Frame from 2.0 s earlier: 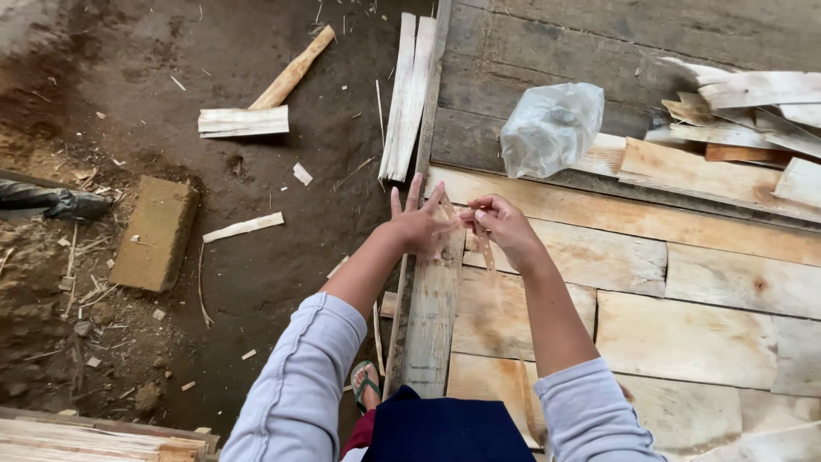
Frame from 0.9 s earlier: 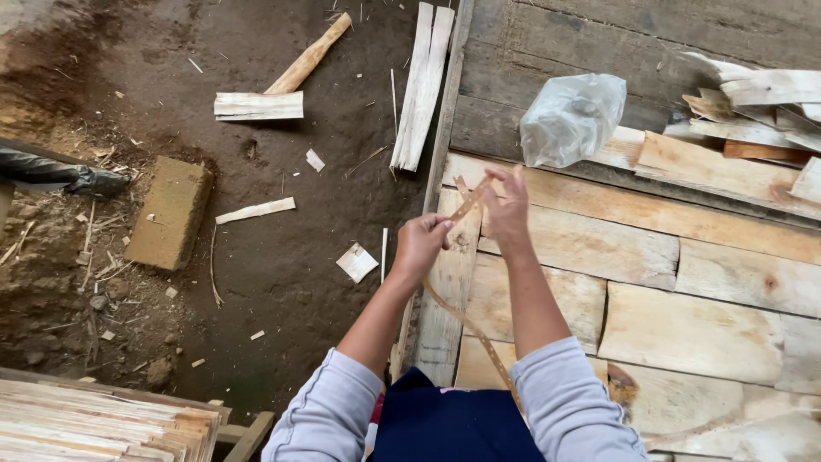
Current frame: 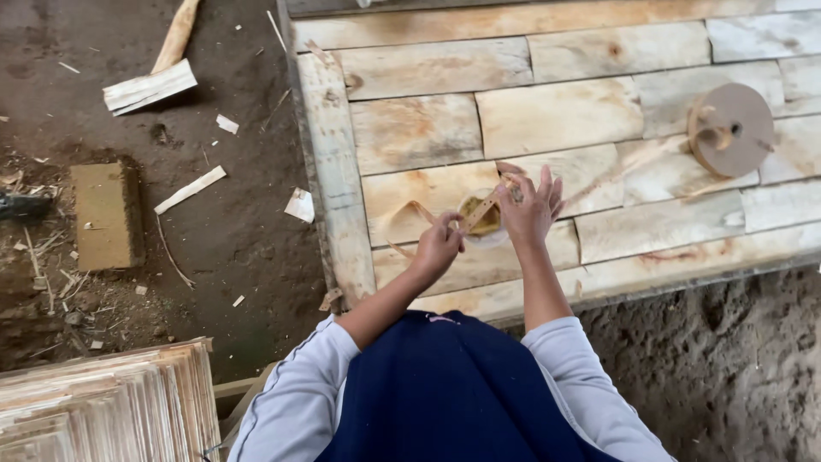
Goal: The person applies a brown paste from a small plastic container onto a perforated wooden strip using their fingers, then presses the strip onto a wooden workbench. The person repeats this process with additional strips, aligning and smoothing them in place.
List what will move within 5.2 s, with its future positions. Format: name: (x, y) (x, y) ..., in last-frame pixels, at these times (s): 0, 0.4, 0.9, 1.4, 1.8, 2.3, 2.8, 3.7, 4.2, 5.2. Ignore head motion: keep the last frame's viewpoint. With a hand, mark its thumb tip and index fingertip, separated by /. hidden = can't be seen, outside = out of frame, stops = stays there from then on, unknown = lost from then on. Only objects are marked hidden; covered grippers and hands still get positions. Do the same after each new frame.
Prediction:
long perforated brown tape strip: (423, 213) (407, 209) (463, 204) (401, 207) (369, 177) (367, 165) (364, 162) (355, 154) (370, 151) (358, 153)
left hand: (462, 231)/(462, 220) (468, 220)/(464, 214) (464, 194)/(461, 189) (379, 170)/(377, 156) (303, 114)/(310, 104) (299, 87)/(306, 78) (304, 90)/(312, 81) (303, 85)/(306, 81) (334, 96)/(339, 81) (331, 128)/(325, 109)
right hand: (498, 189)/(511, 180) (481, 232)/(476, 200) (465, 256)/(471, 207) (388, 164)/(384, 165) (361, 81)/(359, 74) (325, 45)/(331, 22) (336, 44)/(342, 24) (312, 69)/(326, 36) (310, 69)/(326, 33) outside

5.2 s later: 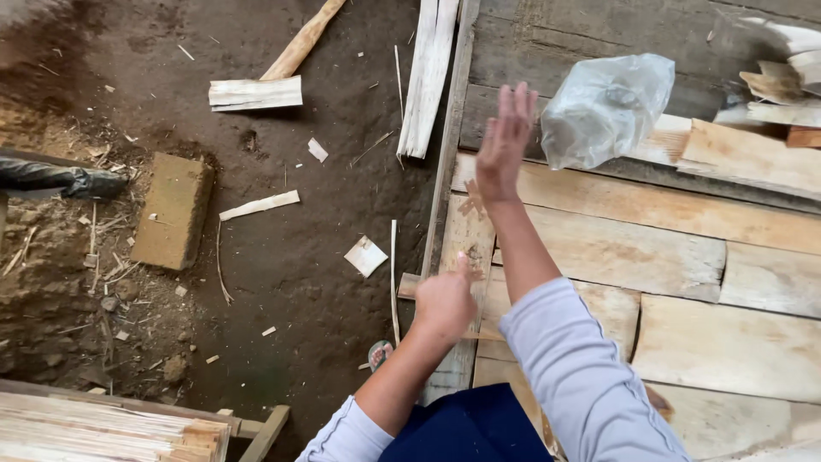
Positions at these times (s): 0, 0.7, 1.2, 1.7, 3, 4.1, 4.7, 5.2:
long perforated brown tape strip: (488, 336) (524, 392) outside outside outside (664, 425) outside outside
left hand: (465, 293)/(462, 259) (506, 420)/(486, 350) outside outside outside (558, 451)/(553, 461) outside outside
right hand: (492, 118)/(502, 85) (514, 399)/(504, 392) (646, 427)/(632, 423) outside outside outside/(571, 453) outside/(561, 435) outside/(563, 454)

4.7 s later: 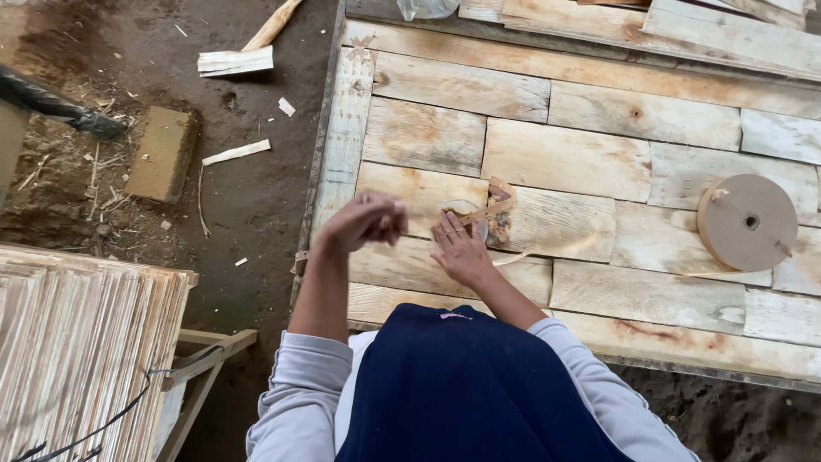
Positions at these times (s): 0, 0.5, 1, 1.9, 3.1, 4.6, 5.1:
long perforated brown tape strip: (443, 213) (475, 219) (476, 217) (422, 250) (292, 254) (342, 83) (343, 108)
left hand: (400, 206)/(400, 227) (446, 216)/(430, 224) (449, 220)/(437, 227) (417, 195)/(415, 204) (284, 172)/(314, 188) (330, 2)/outside (338, 32)/(340, 31)
right hand: (430, 254)/(435, 225) (425, 254)/(433, 233) (428, 256)/(427, 226) (435, 257)/(435, 220) (275, 155)/(270, 166) (343, 159)/(337, 171) (342, 180)/(339, 193)

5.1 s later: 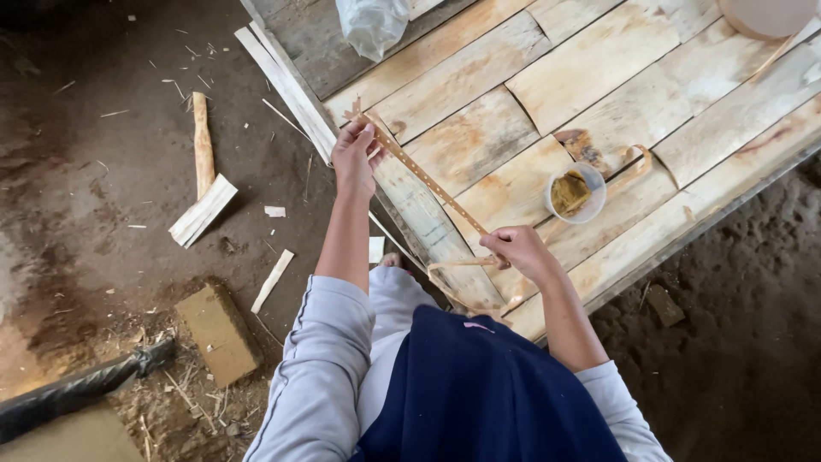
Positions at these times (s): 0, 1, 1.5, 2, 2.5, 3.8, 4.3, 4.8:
long perforated brown tape strip: (430, 184) (415, 166) (413, 165) (412, 165) (414, 166) (422, 177) (427, 179) (430, 190)
left hand: (371, 126)/(368, 123) (372, 107)/(368, 109) (372, 109)/(366, 110) (369, 106)/(359, 100) (385, 126)/(374, 103) (405, 142)/(392, 117) (412, 151)/(406, 129) (415, 158)/(404, 135)
right hand: (481, 240)/(486, 252) (447, 213)/(450, 222) (444, 212)/(446, 222) (444, 213)/(445, 222) (442, 214)/(443, 223) (439, 209)/(441, 216) (444, 207)/(444, 214) (446, 217)/(446, 221)

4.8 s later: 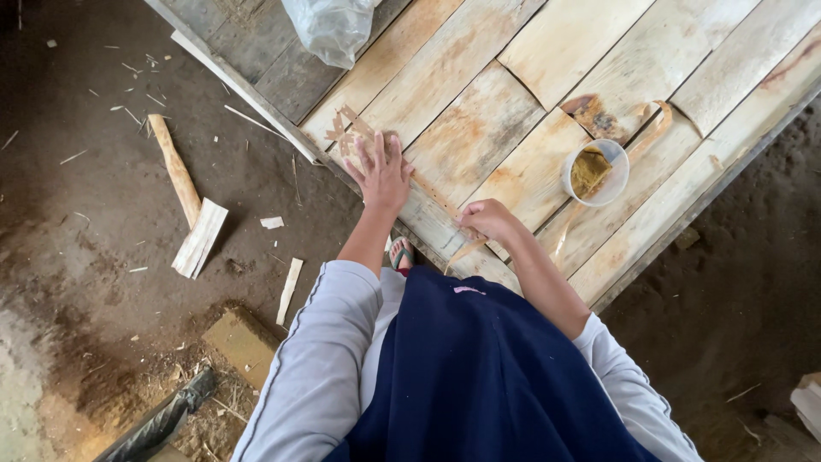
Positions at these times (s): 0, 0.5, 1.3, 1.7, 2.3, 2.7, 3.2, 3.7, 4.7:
long perforated brown tape strip: (436, 196) (437, 196) (443, 203) (443, 201) (449, 210) (437, 195) (449, 205) (456, 212) (460, 218)
left hand: (412, 164)/(395, 139) (421, 168)/(395, 137) (442, 188)/(427, 163) (455, 199)/(429, 162) (461, 208)/(438, 175) (473, 264)/(464, 240) (488, 276)/(476, 261) (495, 280)/(495, 277) (523, 280)/(515, 281)
right hand: (460, 224)/(460, 226) (463, 228)/(464, 232) (459, 227)/(461, 230) (459, 228)/(464, 228) (468, 230)/(471, 221) (472, 228)/(472, 222) (476, 224)/(474, 220) (472, 223)/(471, 219) (474, 213)/(472, 210)

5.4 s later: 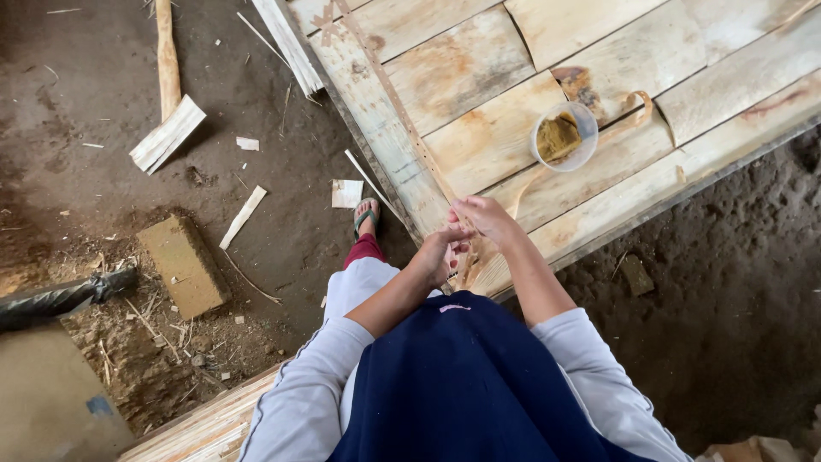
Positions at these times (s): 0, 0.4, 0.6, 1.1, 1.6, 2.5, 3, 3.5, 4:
long perforated brown tape strip: (426, 157) (431, 165) (430, 167) (428, 161) (426, 159) (435, 176) (437, 177) (435, 178) (437, 184)
left hand: (469, 229)/(467, 226) (462, 238)/(461, 229) (458, 244)/(459, 234) (454, 244)/(458, 231) (429, 224)/(436, 205) (437, 161)/(434, 138) (442, 170)/(435, 139) (449, 179)/(435, 140) (445, 178)/(441, 151)
right hand: (454, 201)/(455, 211) (455, 213)/(454, 219) (454, 214)/(454, 218) (451, 216)/(449, 222) (452, 215)/(450, 222) (451, 218)/(449, 224) (458, 220)/(455, 217) stops

